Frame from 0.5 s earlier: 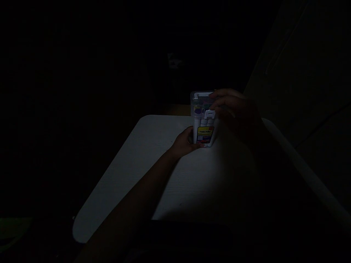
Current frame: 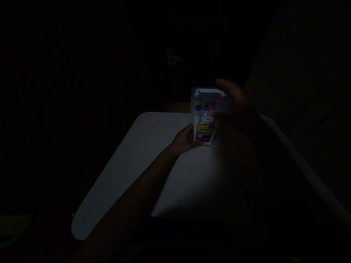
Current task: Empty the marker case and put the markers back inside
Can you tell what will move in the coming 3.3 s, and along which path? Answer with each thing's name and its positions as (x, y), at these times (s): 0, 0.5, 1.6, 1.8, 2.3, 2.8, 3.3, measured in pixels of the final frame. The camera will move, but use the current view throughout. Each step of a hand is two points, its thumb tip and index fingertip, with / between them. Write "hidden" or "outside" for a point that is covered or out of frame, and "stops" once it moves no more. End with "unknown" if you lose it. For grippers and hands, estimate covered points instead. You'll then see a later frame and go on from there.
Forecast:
right hand: (207, 115)/(208, 88) (207, 116)/(210, 86) (208, 110)/(216, 87) (213, 97)/(216, 84) (231, 78)/(216, 90) (218, 91)/(207, 93) (216, 98)/(207, 98)

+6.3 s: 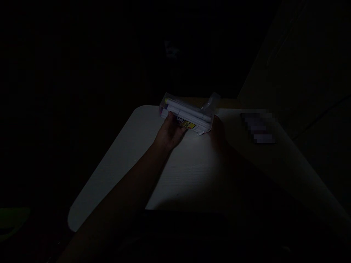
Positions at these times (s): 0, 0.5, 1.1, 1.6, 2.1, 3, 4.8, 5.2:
clear plastic marker case: (186, 115) (182, 114) (175, 111) (174, 112) (170, 111) (139, 104) (154, 100) (162, 106)
bunch of white markers with colored caps: (189, 115) (191, 119) (199, 125) (200, 126) (199, 126) (187, 129) (201, 144) (199, 142)
left hand: (176, 107)/(178, 107) (185, 115)/(180, 114) (177, 107)/(180, 109) (174, 106)/(180, 107) (170, 104)/(177, 105) (139, 97)/(148, 99) (152, 97)/(160, 88) (164, 100)/(172, 97)
right hand: (208, 118)/(203, 119) (212, 118)/(204, 119) (199, 133)/(197, 119) (200, 138)/(199, 117) (202, 136)/(199, 119) (198, 139)/(196, 124) (182, 149)/(184, 124) (199, 178)/(191, 131)

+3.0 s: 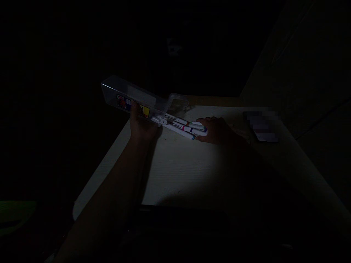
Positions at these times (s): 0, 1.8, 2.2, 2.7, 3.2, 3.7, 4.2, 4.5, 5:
clear plastic marker case: (137, 101) (152, 97) (160, 103) (173, 105) (179, 105) (198, 104) (188, 100) (184, 98) (175, 103)
bunch of white markers with colored caps: (185, 127) (199, 142) (198, 140) (201, 141) stops
white marker with purple cap: hidden hidden (194, 153) (206, 155) stops
left hand: (137, 94)/(146, 96) (150, 94)/(158, 85) (162, 97)/(169, 94) (180, 104)/(185, 102) (181, 106)/(184, 101) (178, 108)/(171, 95) (188, 119)/(173, 94) (190, 120)/(172, 98) (186, 124)/(173, 107)
right hand: (197, 137)/(195, 122) (180, 147)/(183, 122) (197, 175)/(190, 129) (200, 137)/(200, 107) (197, 113)/(201, 116) (217, 93)/(208, 93) (203, 107)/(192, 103) (202, 112)/(191, 100) (217, 119)/(212, 120)

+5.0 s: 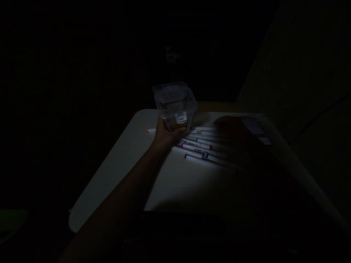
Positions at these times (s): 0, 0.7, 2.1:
clear plastic marker case: (175, 110) (156, 98) (184, 111)
bunch of white markers with colored caps: (200, 146) (200, 146) (192, 147)
white marker with purple cap: (206, 162) (206, 162) (196, 165)
left hand: (187, 130)/(173, 114) (172, 118)/(156, 100) (189, 130)/(177, 114)
right hand: (216, 125)/(211, 126) (208, 131)/(204, 129) (190, 169)/(189, 163)

